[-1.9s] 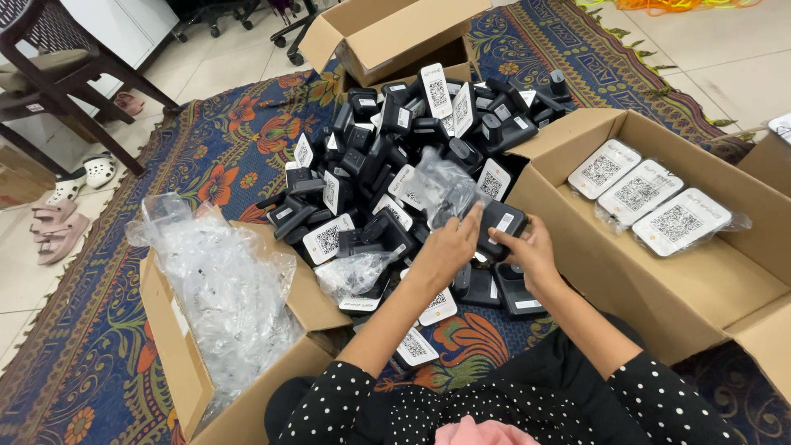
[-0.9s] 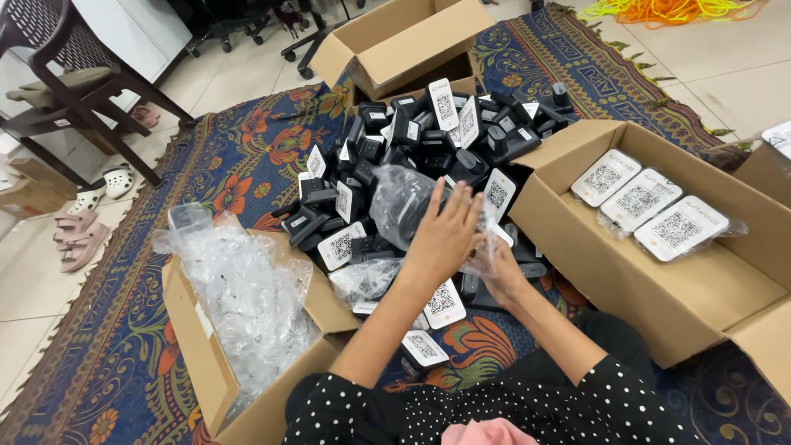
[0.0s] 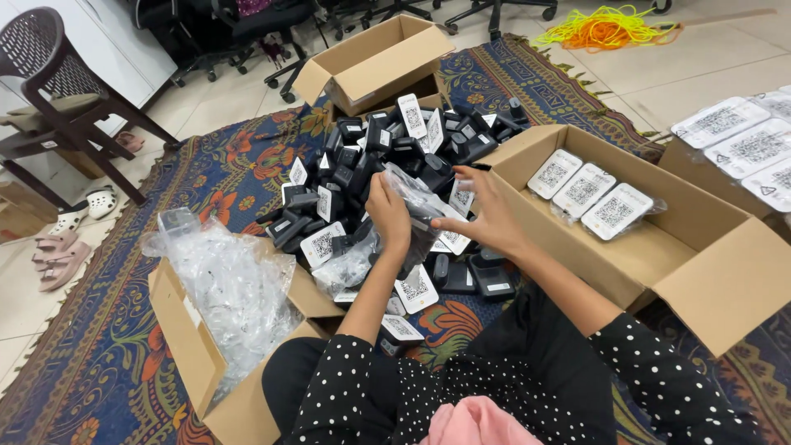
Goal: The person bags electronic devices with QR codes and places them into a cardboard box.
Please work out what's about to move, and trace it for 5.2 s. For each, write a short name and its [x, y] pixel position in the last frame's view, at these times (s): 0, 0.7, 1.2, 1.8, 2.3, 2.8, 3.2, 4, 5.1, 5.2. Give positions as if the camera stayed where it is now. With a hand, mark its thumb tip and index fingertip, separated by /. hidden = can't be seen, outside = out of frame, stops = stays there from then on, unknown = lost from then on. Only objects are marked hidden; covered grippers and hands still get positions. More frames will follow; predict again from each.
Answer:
black device with white QR code face: [418, 220] [433, 257] [448, 248] [449, 242] [466, 234] [515, 214] [636, 243] [657, 262] [655, 268] [652, 270]
clear plastic bag: [418, 210] [433, 249] [443, 238] [448, 233] [468, 223] [516, 211] [635, 239] [657, 262] [655, 268] [652, 270]
left hand: [383, 174]/[390, 178] [429, 193]/[441, 198] [466, 192]/[477, 190] [428, 217]/[447, 208] [470, 221]/[461, 190] [497, 198]/[503, 196] [589, 248]/[579, 245] [616, 284]/[621, 280] [612, 289]/[610, 275] [612, 289]/[608, 276]
right hand: [439, 213]/[456, 171] [432, 231]/[423, 209] [447, 220]/[454, 208] [449, 199]/[456, 195] [474, 204]/[471, 195] [540, 204]/[525, 203] [617, 230]/[611, 221] [628, 244]/[619, 244] [646, 288]/[650, 285] [645, 292]/[645, 289]

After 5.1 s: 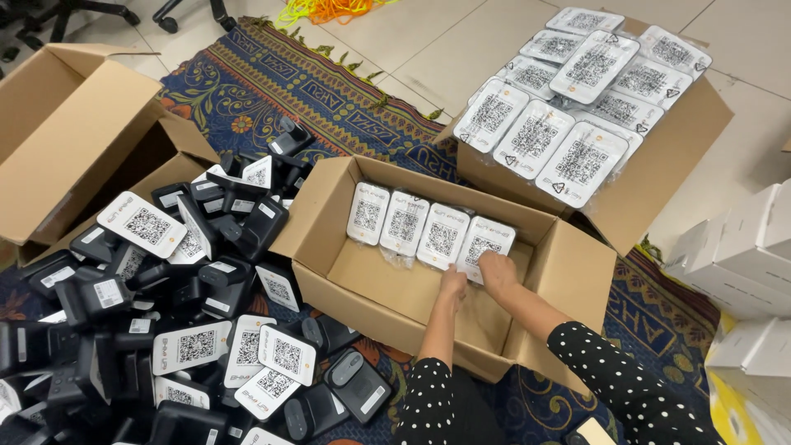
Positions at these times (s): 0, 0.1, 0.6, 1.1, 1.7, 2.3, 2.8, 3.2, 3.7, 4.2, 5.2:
black device with white QR code face: [486, 248] [485, 251] [477, 290] stops
clear plastic bag: [486, 248] [485, 251] [477, 290] stops
clear plastic bag: outside outside outside outside outside outside outside outside outside outside [267, 441]
left hand: [462, 279]/[454, 261] [462, 280]/[453, 263] [331, 326]/[322, 309] outside outside outside outside outside outside outside outside/[295, 444]
right hand: [487, 269]/[489, 263] [488, 271]/[487, 268] [365, 314]/[368, 301] outside outside/[236, 429] outside [287, 434]/[286, 425] [291, 437]/[284, 434] outside outside/[280, 406] [374, 414]/[369, 364]

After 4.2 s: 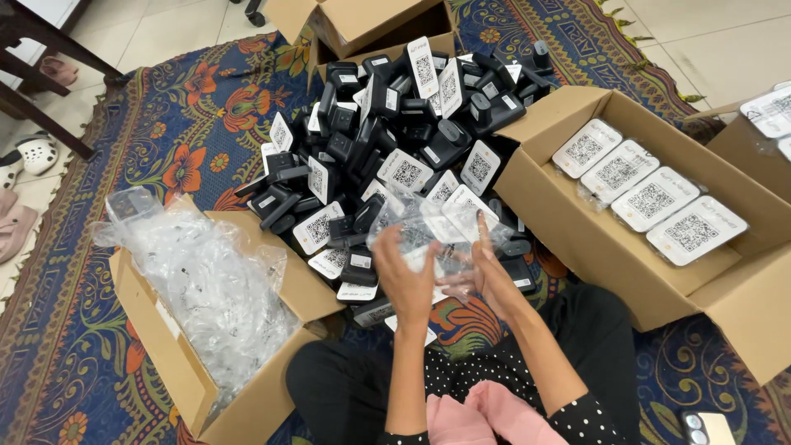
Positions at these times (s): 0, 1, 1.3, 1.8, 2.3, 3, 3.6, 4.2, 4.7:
black device with white QR code face: [517, 268] [499, 267] [502, 254] [543, 203] [487, 244] [447, 252] [453, 289] [459, 306] [466, 302]
clear plastic bag: [435, 235] [466, 229] [465, 228] [457, 222] [447, 207] [460, 253] [453, 281] [459, 298] [465, 295]
left hand: [438, 242]/[395, 225] [453, 255]/[465, 253] [447, 245]/[461, 227] [433, 222]/[439, 198] [431, 234]/[448, 199] [504, 288]/[528, 248] [447, 267]/[442, 253] [459, 303]/[458, 273] [466, 293]/[453, 279]
right hand: [474, 245]/[482, 215] [489, 299]/[508, 259] [504, 269]/[522, 255] [580, 220]/[551, 208] [521, 244]/[503, 241] [475, 261]/[472, 255] [460, 275]/[455, 270] [458, 272]/[465, 258] [465, 267]/[468, 262]

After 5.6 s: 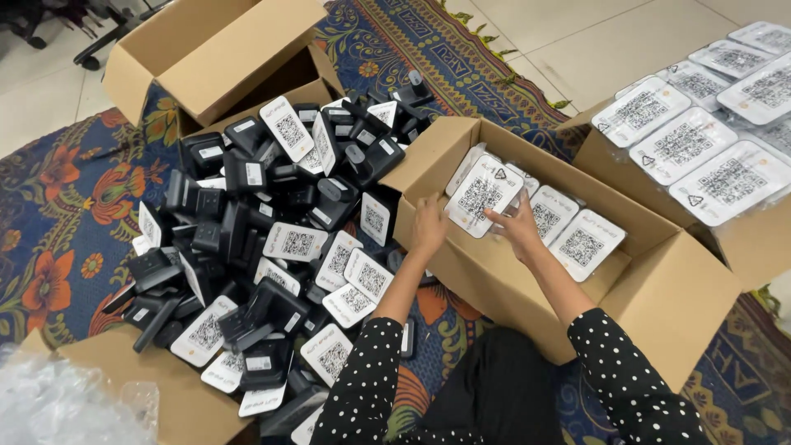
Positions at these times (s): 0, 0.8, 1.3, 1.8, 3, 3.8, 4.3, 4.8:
black device with white QR code face: [483, 195] [447, 209] [441, 200] [424, 220] stops
clear plastic bag: [486, 195] [447, 209] [441, 200] [424, 220] stops
clear plastic bag: hidden hidden hidden hidden [309, 309] [333, 312] [307, 319] [290, 301]
left hand: [448, 212]/[436, 194] [461, 233]/[456, 236] [439, 243]/[440, 227] [252, 336]/[240, 326] [281, 303]/[278, 285] [251, 300]/[246, 288] [235, 282]/[238, 286] [241, 276]/[210, 276]
right hand: [485, 212]/[509, 183] [464, 222]/[475, 208] [450, 226]/[448, 203] [262, 341]/[249, 320] [336, 280]/[311, 301] [298, 340]/[284, 290] [291, 365]/[290, 280] [326, 272]/[316, 259]

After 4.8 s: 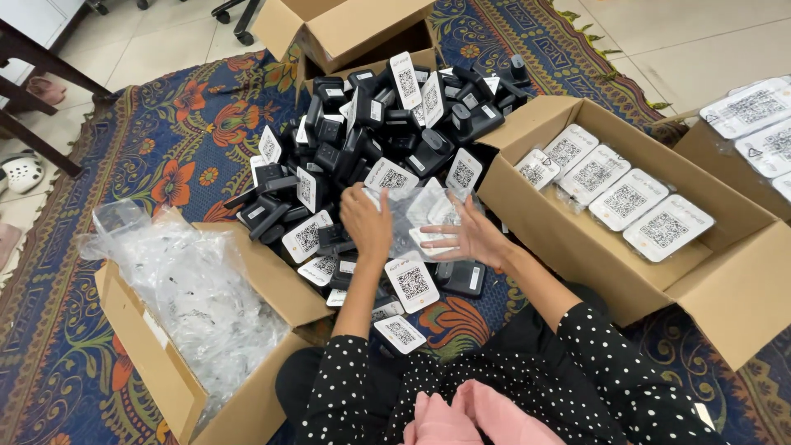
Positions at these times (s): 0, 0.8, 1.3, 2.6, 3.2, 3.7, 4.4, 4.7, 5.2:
black device with white QR code face: [460, 277] [469, 275] [465, 281] [486, 252] [460, 242] [483, 305] [463, 266] [466, 275] [430, 263]
clear plastic bag: [418, 220] [434, 212] [430, 213] [435, 213] [465, 238] [477, 293] [469, 259] [472, 265] [436, 247]
left hand: [385, 189]/[359, 184] [412, 217]/[420, 215] [413, 238]/[413, 205] [449, 250]/[470, 212] [500, 282]/[518, 242] [474, 269]/[472, 240] [420, 264]/[432, 259] [419, 259]/[438, 262] [392, 271]/[421, 256]
right hand: [469, 193]/[446, 191] [477, 275]/[487, 259] [471, 310]/[468, 274] [508, 228]/[481, 258] [480, 242]/[469, 236] [479, 270]/[477, 266] [491, 239]/[484, 235] [491, 248]/[483, 240] [495, 227]/[511, 214]

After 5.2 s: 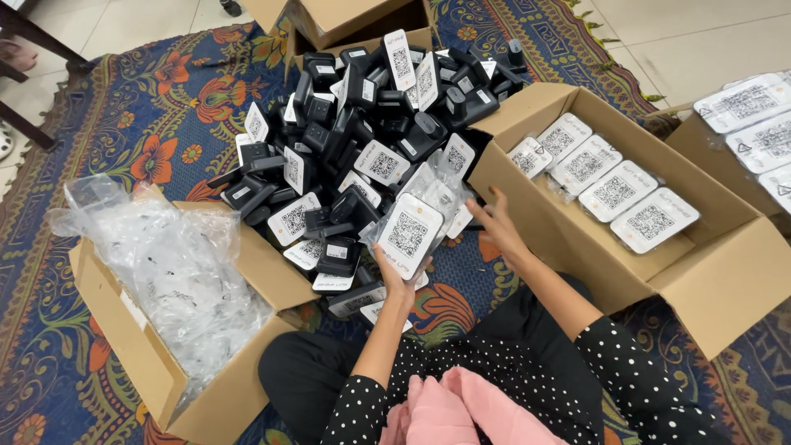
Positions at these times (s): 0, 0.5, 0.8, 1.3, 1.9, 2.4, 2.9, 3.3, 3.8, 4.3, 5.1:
black device with white QR code face: [408, 235] [450, 256] [456, 273] [451, 281] [453, 280] [457, 242] [576, 168] [579, 185] [566, 192] [563, 162] [547, 187]
clear plastic bag: [417, 222] [453, 244] [455, 265] [451, 275] [452, 277] [459, 247] [579, 169] [579, 185] [566, 192] [563, 162] [547, 187]
left hand: [373, 245]/[403, 232] [406, 248]/[412, 246] [451, 247]/[448, 235] [440, 261]/[437, 251] [448, 271]/[442, 262] [422, 237]/[427, 237] [528, 197]/[524, 196] [560, 206]/[554, 198] [554, 225]/[549, 215] [532, 204]/[546, 179] [251, 259]/[239, 241]
right hand: [473, 202]/[491, 190] [455, 217]/[452, 223] [454, 231]/[454, 230] [446, 281]/[434, 248] [445, 276]/[447, 249] [474, 234]/[503, 221] [592, 182]/[607, 160] [579, 199]/[588, 181] [565, 207]/[578, 193] [545, 184]/[589, 160] [281, 272]/[273, 240]

